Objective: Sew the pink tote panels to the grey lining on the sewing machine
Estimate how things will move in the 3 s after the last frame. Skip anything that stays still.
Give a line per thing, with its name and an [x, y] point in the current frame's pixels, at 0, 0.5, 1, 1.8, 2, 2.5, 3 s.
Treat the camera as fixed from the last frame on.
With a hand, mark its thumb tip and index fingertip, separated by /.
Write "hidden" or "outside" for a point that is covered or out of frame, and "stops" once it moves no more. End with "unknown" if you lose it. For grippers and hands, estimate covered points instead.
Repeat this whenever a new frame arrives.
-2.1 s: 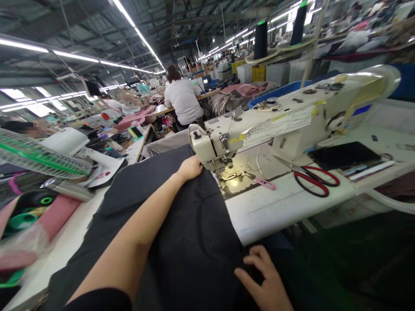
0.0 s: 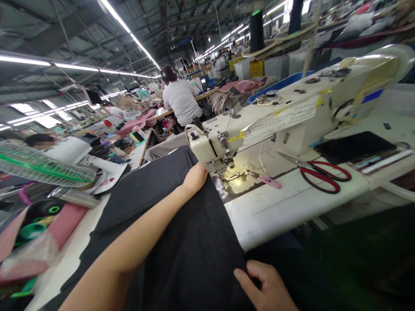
dark grey lining with zip pocket: [165, 238] [158, 240] [151, 247] [157, 265] [161, 266] [172, 281] [180, 286]
right hand: [235, 269]/[255, 288] [236, 271]/[255, 291] [237, 269]/[258, 292] [250, 260]/[232, 251] [252, 255]/[235, 247] [285, 289]/[262, 279] [277, 267]/[258, 267]

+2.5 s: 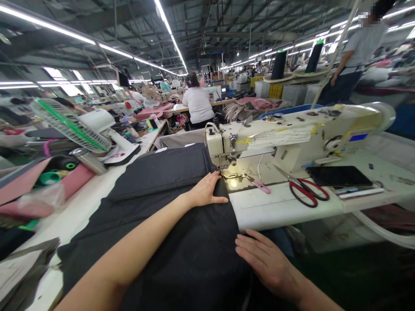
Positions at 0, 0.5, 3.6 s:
dark grey lining with zip pocket: [165, 238] [170, 245] [162, 216]
right hand: [253, 262]/[236, 253] [251, 246]/[236, 242] [247, 243]/[233, 238]

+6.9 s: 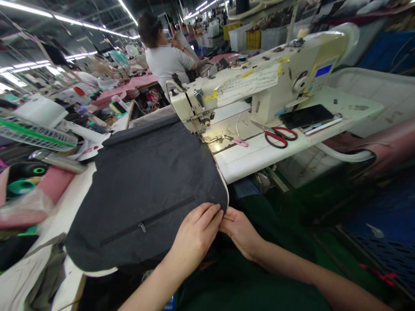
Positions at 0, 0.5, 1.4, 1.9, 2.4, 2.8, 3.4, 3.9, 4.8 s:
dark grey lining with zip pocket: [149, 192] [149, 192] [139, 190] [137, 182] [134, 172] [135, 167] [138, 160] [140, 156] [136, 167]
left hand: [218, 225]/[224, 211] [220, 224]/[224, 210] [211, 175]/[214, 163] [218, 178]/[219, 163] [212, 183]/[214, 166] [213, 182]/[214, 165] [208, 169]/[208, 154] [206, 157]/[204, 149] [204, 164]/[206, 152]
right hand: [212, 220]/[208, 212] [215, 231]/[207, 212] [228, 202]/[218, 203] [226, 198]/[217, 200] [212, 198]/[207, 202] [212, 195]/[208, 200] [209, 178]/[204, 181] [206, 168]/[202, 170] unknown

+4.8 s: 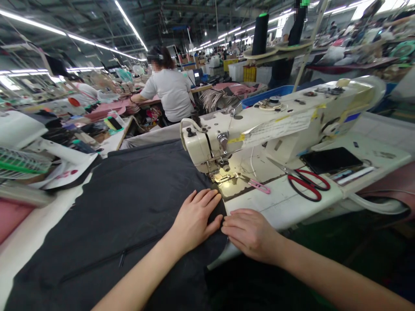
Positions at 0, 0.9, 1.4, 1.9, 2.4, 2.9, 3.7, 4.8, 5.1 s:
dark grey lining with zip pocket: [126, 225] [126, 220] [127, 218] [120, 221] [125, 214] [128, 212] [130, 204] stops
pink tote panel with white backing and straps: hidden hidden hidden hidden hidden hidden hidden [167, 280] [171, 271]
left hand: [220, 216]/[222, 197] [216, 204]/[217, 188] [216, 204]/[218, 189] [214, 199]/[216, 188] [211, 201]/[214, 188] [212, 200]/[217, 189] [208, 200]/[213, 187] [197, 213]/[207, 198] [204, 210]/[211, 201]

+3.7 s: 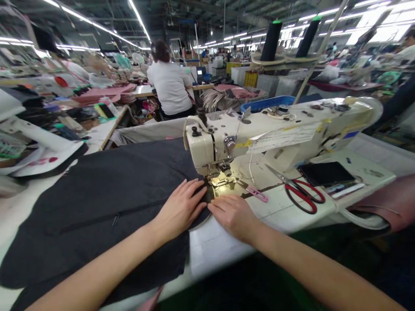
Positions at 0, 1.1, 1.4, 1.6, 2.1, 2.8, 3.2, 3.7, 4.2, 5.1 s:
dark grey lining with zip pocket: [117, 203] [117, 203] [119, 202] [116, 201] [118, 199] [122, 200] [123, 199] [124, 194] [128, 203] [128, 202]
pink tote panel with white backing and straps: hidden [152, 292] [157, 282] [157, 279] [159, 274] [165, 268] [171, 261] [164, 256] [184, 265] [193, 258]
left hand: [204, 204]/[209, 191] [190, 217]/[202, 201] [198, 214]/[206, 205] [198, 213]/[206, 204] [197, 208]/[206, 199] [200, 199]/[205, 188] [201, 198]/[204, 185] [192, 208]/[201, 198] [201, 208]/[206, 202] [206, 202]/[207, 197]
right hand: [212, 209]/[209, 209] [210, 207]/[209, 208] [211, 208]/[209, 208] [211, 208]/[210, 208] [211, 203]/[209, 203] [213, 195]/[211, 190] [213, 202]/[211, 197] [214, 201]/[210, 197] [215, 200]/[211, 195] [217, 199]/[213, 196]

